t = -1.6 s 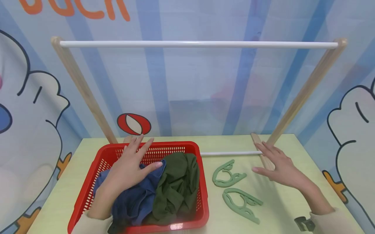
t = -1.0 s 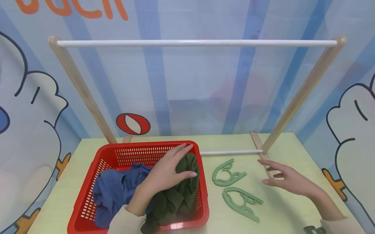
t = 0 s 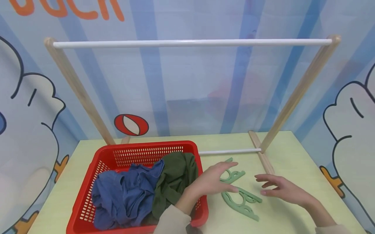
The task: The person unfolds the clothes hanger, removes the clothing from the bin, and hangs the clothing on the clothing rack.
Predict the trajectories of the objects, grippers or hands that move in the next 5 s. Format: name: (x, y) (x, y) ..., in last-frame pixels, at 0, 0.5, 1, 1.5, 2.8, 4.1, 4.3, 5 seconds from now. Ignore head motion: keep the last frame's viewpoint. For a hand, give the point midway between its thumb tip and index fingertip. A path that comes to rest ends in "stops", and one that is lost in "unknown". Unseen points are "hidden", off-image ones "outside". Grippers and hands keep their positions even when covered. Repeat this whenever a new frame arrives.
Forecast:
light green folding hanger: (240, 201) (240, 201) (240, 201) (240, 201) (240, 198) (247, 197) (251, 192) (237, 173)
left hand: (234, 171) (244, 176) (251, 178) (250, 184) (231, 194) (233, 192) (237, 187) (227, 168)
right hand: (252, 178) (253, 179) (256, 181) (255, 182) (245, 197) (253, 193) (258, 188) (247, 170)

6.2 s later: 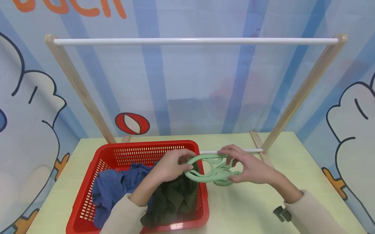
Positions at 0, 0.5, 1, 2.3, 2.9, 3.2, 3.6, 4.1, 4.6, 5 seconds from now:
light green folding hanger: (207, 168) (204, 160) (201, 153) (200, 163) (201, 160) (201, 159) (201, 155) (199, 155) (198, 147) (199, 135)
left hand: (194, 159) (190, 157) (190, 150) (192, 139) (194, 141) (193, 141) (172, 135) (164, 140) (160, 141) (158, 137)
right hand: (219, 161) (221, 152) (220, 140) (209, 139) (208, 142) (208, 141) (228, 133) (233, 141) (236, 140) (234, 139)

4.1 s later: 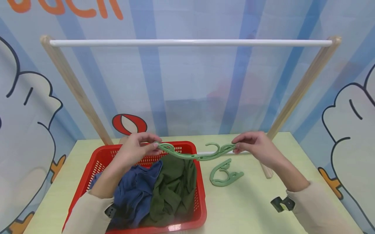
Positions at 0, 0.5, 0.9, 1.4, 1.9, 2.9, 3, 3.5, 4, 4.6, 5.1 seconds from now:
light green folding hanger: (197, 156) (196, 148) (196, 136) (196, 135) (197, 138) (200, 143) (200, 144) (199, 146) (200, 148) (201, 148) (198, 145)
left hand: (161, 141) (158, 142) (155, 138) (157, 143) (162, 146) (170, 150) (170, 150) (172, 151) (171, 154) (170, 153) (167, 152)
right hand: (230, 142) (233, 140) (231, 139) (228, 145) (225, 146) (223, 149) (223, 150) (222, 150) (224, 149) (224, 151) (233, 143)

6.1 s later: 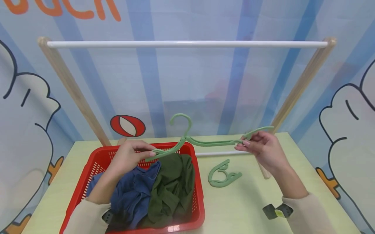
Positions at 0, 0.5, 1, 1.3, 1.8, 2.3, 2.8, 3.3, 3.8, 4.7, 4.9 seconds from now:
light green folding hanger: (185, 138) (185, 140) (182, 136) (188, 140) (205, 152) (206, 152) (208, 152) (205, 154) (207, 150) (211, 147) (213, 146)
left hand: (158, 149) (160, 151) (157, 148) (160, 150) (173, 156) (175, 154) (172, 151) (174, 158) (169, 151) (161, 149) (159, 149)
right hand: (239, 139) (239, 141) (236, 146) (231, 145) (207, 151) (207, 153) (208, 152) (205, 155) (207, 150) (212, 147) (213, 147)

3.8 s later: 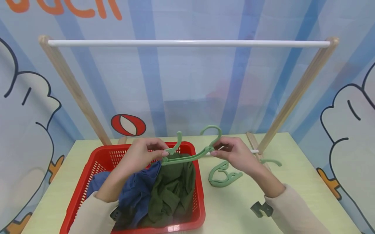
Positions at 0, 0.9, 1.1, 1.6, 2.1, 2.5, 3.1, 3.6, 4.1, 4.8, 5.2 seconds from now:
light green folding hanger: (208, 150) (212, 146) (214, 146) (212, 149) (210, 151) (212, 150) (222, 138) (236, 136) (251, 137) (256, 141) (261, 139)
left hand: (169, 151) (161, 149) (160, 149) (156, 145) (152, 139) (154, 137) (154, 138) (156, 159) (167, 176) (172, 189) (167, 175)
right hand: (208, 150) (213, 147) (214, 147) (211, 150) (208, 151) (209, 150) (218, 140) (232, 138) (247, 139) (251, 141) (256, 141)

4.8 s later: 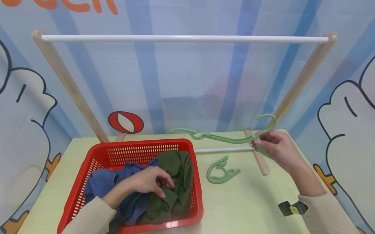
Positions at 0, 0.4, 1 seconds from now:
light green folding hanger: (254, 138) (258, 136) (264, 132)
dark green shirt: (172, 187) (170, 186) (165, 178)
left hand: (170, 186) (165, 173) (151, 129)
right hand: (249, 138) (253, 138) (259, 135)

